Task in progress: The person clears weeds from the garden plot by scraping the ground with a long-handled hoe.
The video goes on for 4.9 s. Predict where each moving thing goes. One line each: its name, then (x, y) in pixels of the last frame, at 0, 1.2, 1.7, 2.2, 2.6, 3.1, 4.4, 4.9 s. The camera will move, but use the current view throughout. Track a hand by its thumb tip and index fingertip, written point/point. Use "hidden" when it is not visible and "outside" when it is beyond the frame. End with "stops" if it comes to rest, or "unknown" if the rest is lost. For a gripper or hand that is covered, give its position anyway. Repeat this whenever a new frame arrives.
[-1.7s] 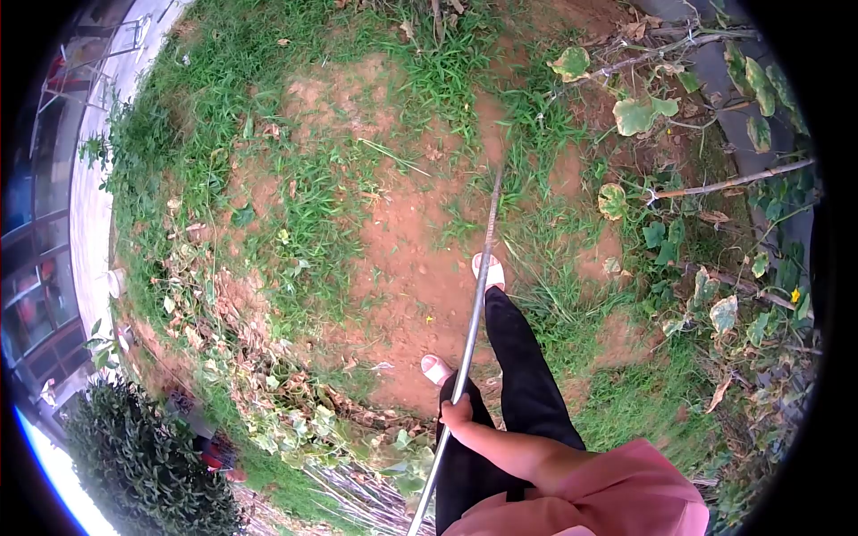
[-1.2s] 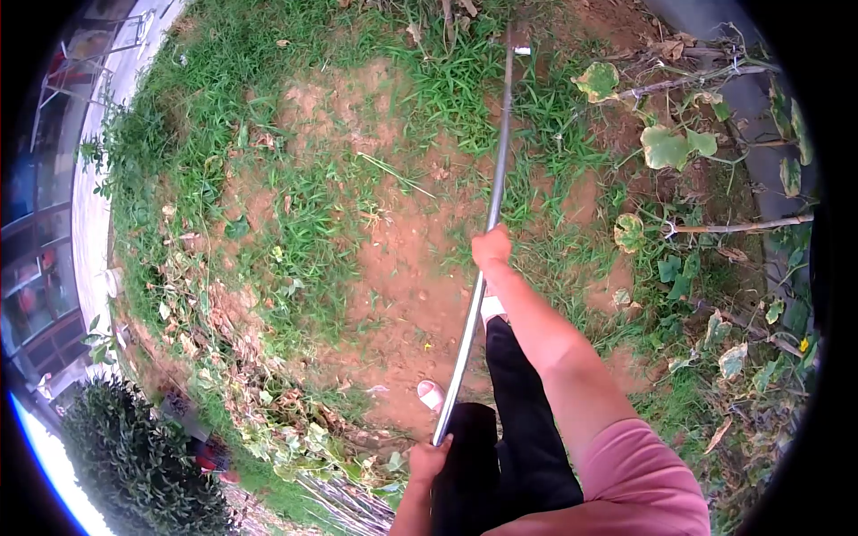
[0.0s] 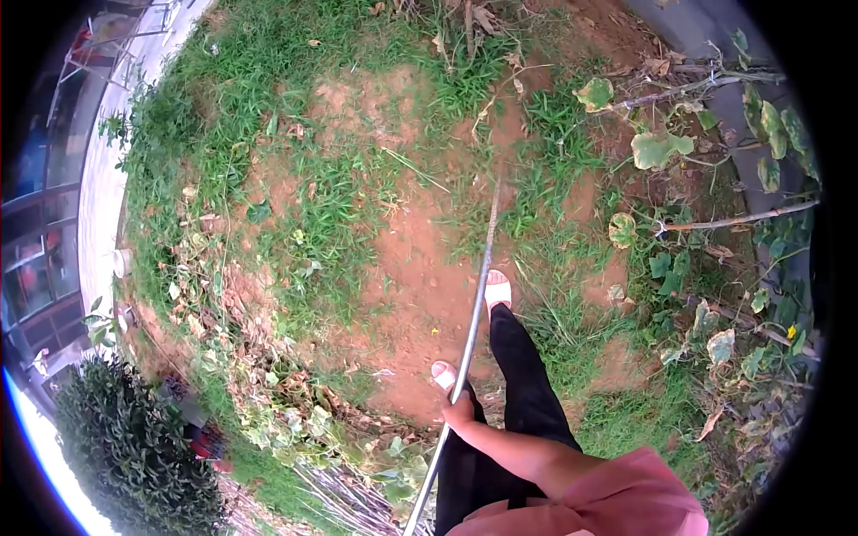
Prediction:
long-handled metal hoe: hidden (474, 300) (505, 231) (481, 344) (470, 246) (479, 259) (470, 306) (446, 225)

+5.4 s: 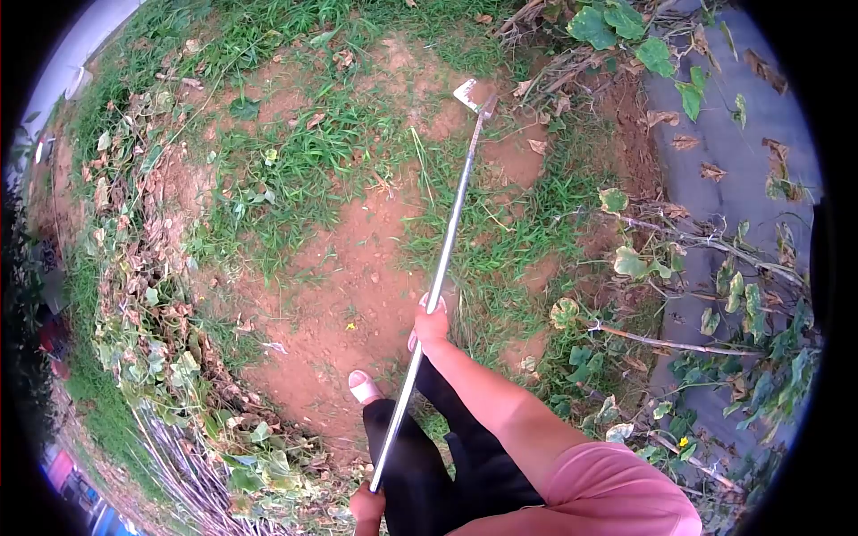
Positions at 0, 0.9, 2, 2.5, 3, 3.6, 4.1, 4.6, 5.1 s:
long-handled metal hoe: (436, 289) (364, 419) (398, 373) (349, 333) (373, 422) (350, 405) (361, 411) (385, 413) (371, 362)
left hand: (384, 487)/(373, 490) outside outside (363, 488)/(361, 493) outside outside outside outside (372, 525)/(368, 527)
right hand: (419, 304)/(427, 305) (339, 464)/(347, 464) (377, 422)/(388, 420) (342, 353)/(353, 349) (358, 471)/(367, 467) (339, 438)/(349, 434) (350, 445)/(357, 439) (369, 449)/(375, 449) (359, 382)/(367, 380)

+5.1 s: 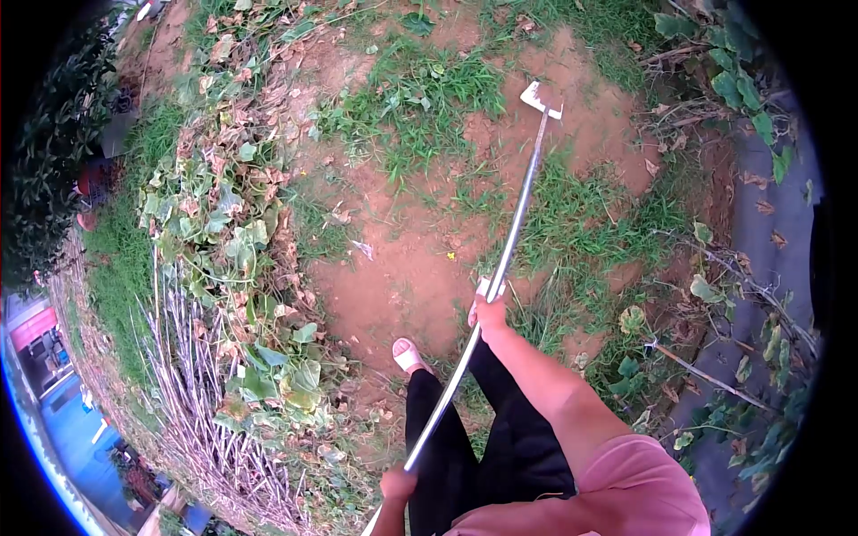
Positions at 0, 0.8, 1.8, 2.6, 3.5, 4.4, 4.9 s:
long-handled metal hoe: (499, 277) (495, 301) (449, 328) (431, 373) (411, 275) (388, 396) (398, 292)
left hand: (416, 466)/(407, 468) (406, 501)/(394, 499) (394, 517)/(387, 520) outside (402, 463)/(396, 469) outside (382, 465)/(377, 472)
right hand: (475, 296)/(481, 298) (468, 336)/(477, 336) (424, 370)/(433, 368) (403, 437)/(413, 437) (394, 310)/(402, 307) (363, 441)/(370, 444) (394, 288)/(400, 294)

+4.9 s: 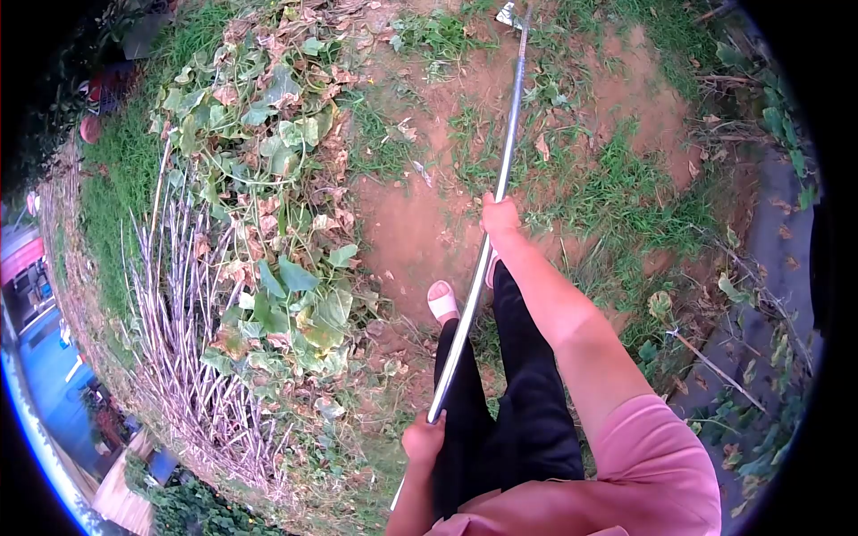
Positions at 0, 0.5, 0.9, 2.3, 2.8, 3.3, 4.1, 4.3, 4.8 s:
long-handled metal hoe: (497, 208) (451, 342) (519, 124) hidden (425, 293) (453, 377) (403, 360) (424, 344) (425, 329)
left hand: (441, 420)/(429, 430) outside (483, 334)/(470, 341) unknown
right hand: (485, 206)/(488, 215) (426, 397)/(435, 400) (502, 100)/(509, 102) unknown

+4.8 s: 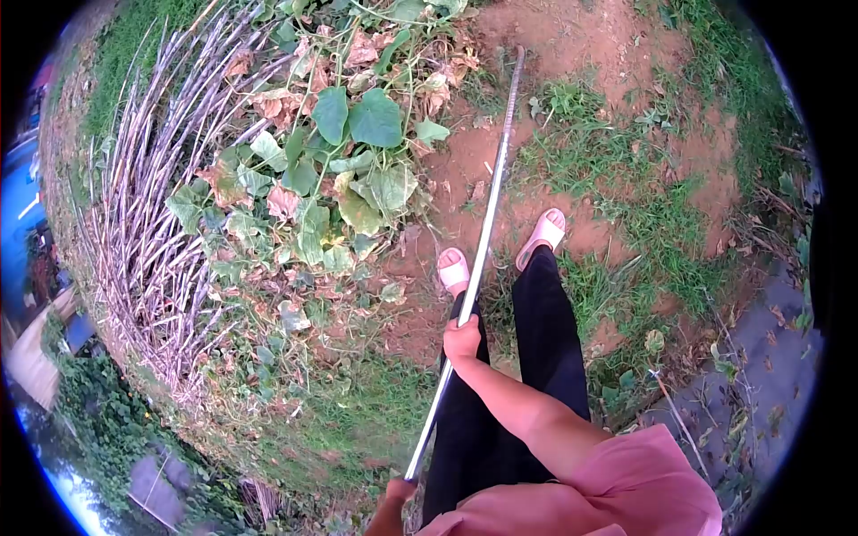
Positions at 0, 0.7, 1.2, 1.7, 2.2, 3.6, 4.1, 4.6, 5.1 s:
long-handled metal hoe: (480, 257) (487, 265) (540, 215) (454, 335) (521, 219) (525, 332) (778, 228) hidden hidden
left hand: (418, 478)/(407, 483) (416, 485)/(408, 488) (434, 432)/(418, 434) outside (433, 444)/(422, 450) outside outside unknown
right hand: (452, 323)/(465, 321) (465, 295)/(473, 293) (521, 220)/(525, 225) (434, 389)/(442, 388) (502, 229)/(513, 229) (488, 366)/(495, 368) (739, 223)/(726, 230) unknown

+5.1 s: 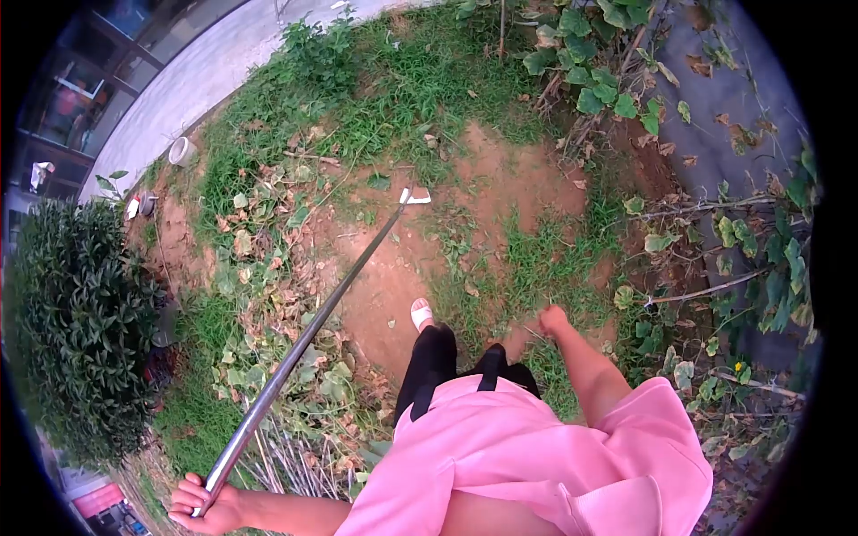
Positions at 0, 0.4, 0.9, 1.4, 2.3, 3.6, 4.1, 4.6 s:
long-handled metal hoe: (319, 319) (242, 210) (247, 4) outside (730, 75) hidden hidden hidden
left hand: (171, 515)/(192, 512) (28, 318)/(47, 330) unknown
right hand: (541, 313)/(542, 317) (523, 295)/(525, 297) (543, 264)/(539, 271) (577, 112)/(577, 113) (539, 118)/(527, 109) (531, 96)/(528, 97) (534, 121)/(530, 122) (532, 126)/(527, 128)

